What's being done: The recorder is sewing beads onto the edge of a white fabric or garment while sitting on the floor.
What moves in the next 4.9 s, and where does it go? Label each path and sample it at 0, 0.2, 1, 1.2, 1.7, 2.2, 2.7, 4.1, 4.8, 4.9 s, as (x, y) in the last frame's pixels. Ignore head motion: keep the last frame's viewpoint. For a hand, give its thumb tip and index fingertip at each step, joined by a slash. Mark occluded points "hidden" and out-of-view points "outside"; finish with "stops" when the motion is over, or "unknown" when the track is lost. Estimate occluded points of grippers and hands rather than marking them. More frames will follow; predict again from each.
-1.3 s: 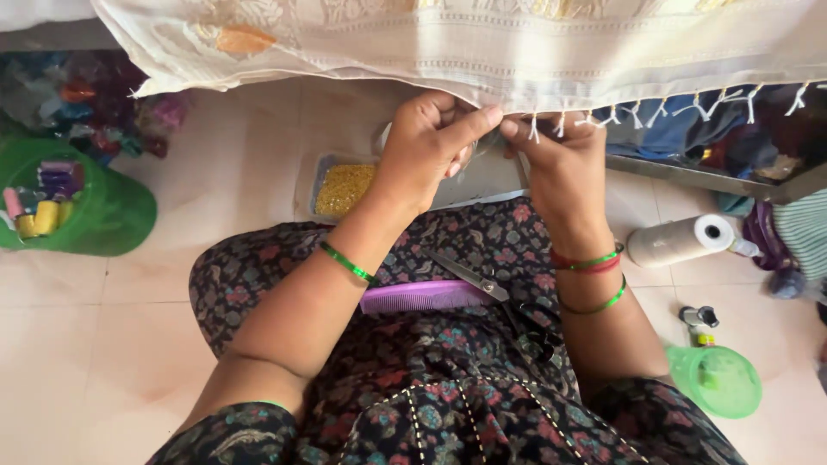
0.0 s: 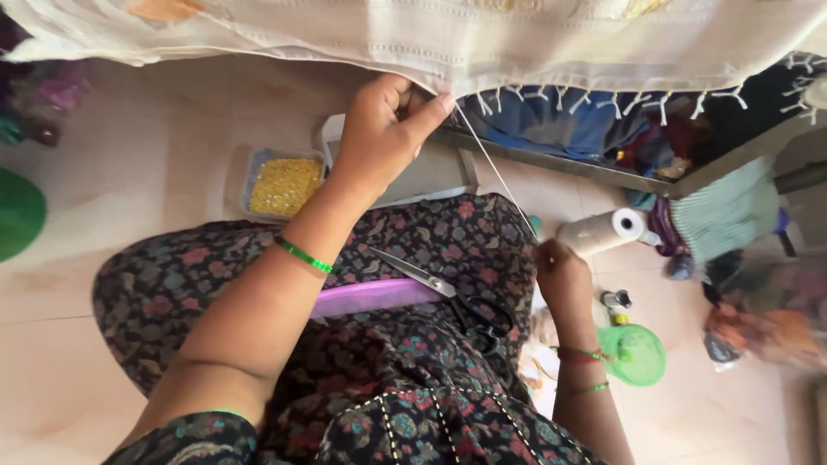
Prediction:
white sewing thread with needle: (495, 171) (502, 174) (491, 183) (480, 178) (454, 194) (419, 158) (411, 151) (606, 171) (437, 179) (433, 183)
white embroidered fabric with tassels: (439, 39) (450, 43) (430, 45) (430, 35) (430, 35) (430, 35) (430, 35) (425, 58) (401, 67) (401, 67)
left hand: (448, 103)/(444, 104) (458, 100)/(456, 103) (445, 108)/(447, 111) (435, 122)/(436, 124) (427, 128)/(427, 135) (415, 124)/(407, 122) (402, 115)/(396, 121) (416, 113)/(406, 116) (423, 156)/(419, 150) (422, 157)/(419, 151)
right hand: (539, 250)/(539, 252) (548, 280)/(546, 283) (551, 286)/(551, 287) (526, 245)/(523, 237) (463, 117)/(475, 106) (470, 101)/(473, 92) (426, 129)/(449, 113) (776, 282)/(774, 271) (456, 143)/(436, 135) (457, 142)/(435, 133)

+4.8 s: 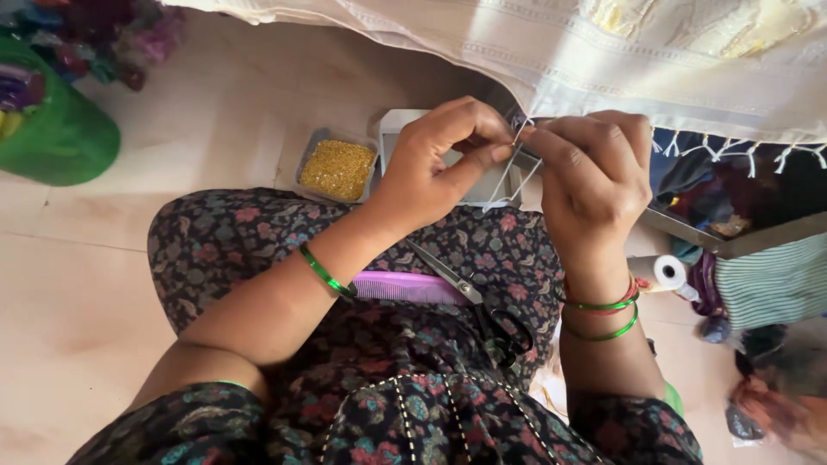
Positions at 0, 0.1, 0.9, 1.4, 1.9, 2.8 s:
white sewing thread with needle: (517, 174) (512, 178) (490, 184) (516, 179) (532, 219) (538, 212)
white embroidered fabric with tassels: (536, 52) (536, 52) (536, 52) (536, 52) (536, 52) (597, 25)
left hand: (506, 150)/(504, 144) (505, 151)/(504, 144) (503, 152)/(505, 144) (475, 118)/(464, 121) (485, 108)/(482, 110) (531, 158)/(542, 157)
right hand: (544, 143)/(529, 130) (545, 142)/(529, 128) (520, 143)/(512, 136) (559, 273)/(561, 275) (572, 374)/(572, 364) (564, 175)/(565, 159)

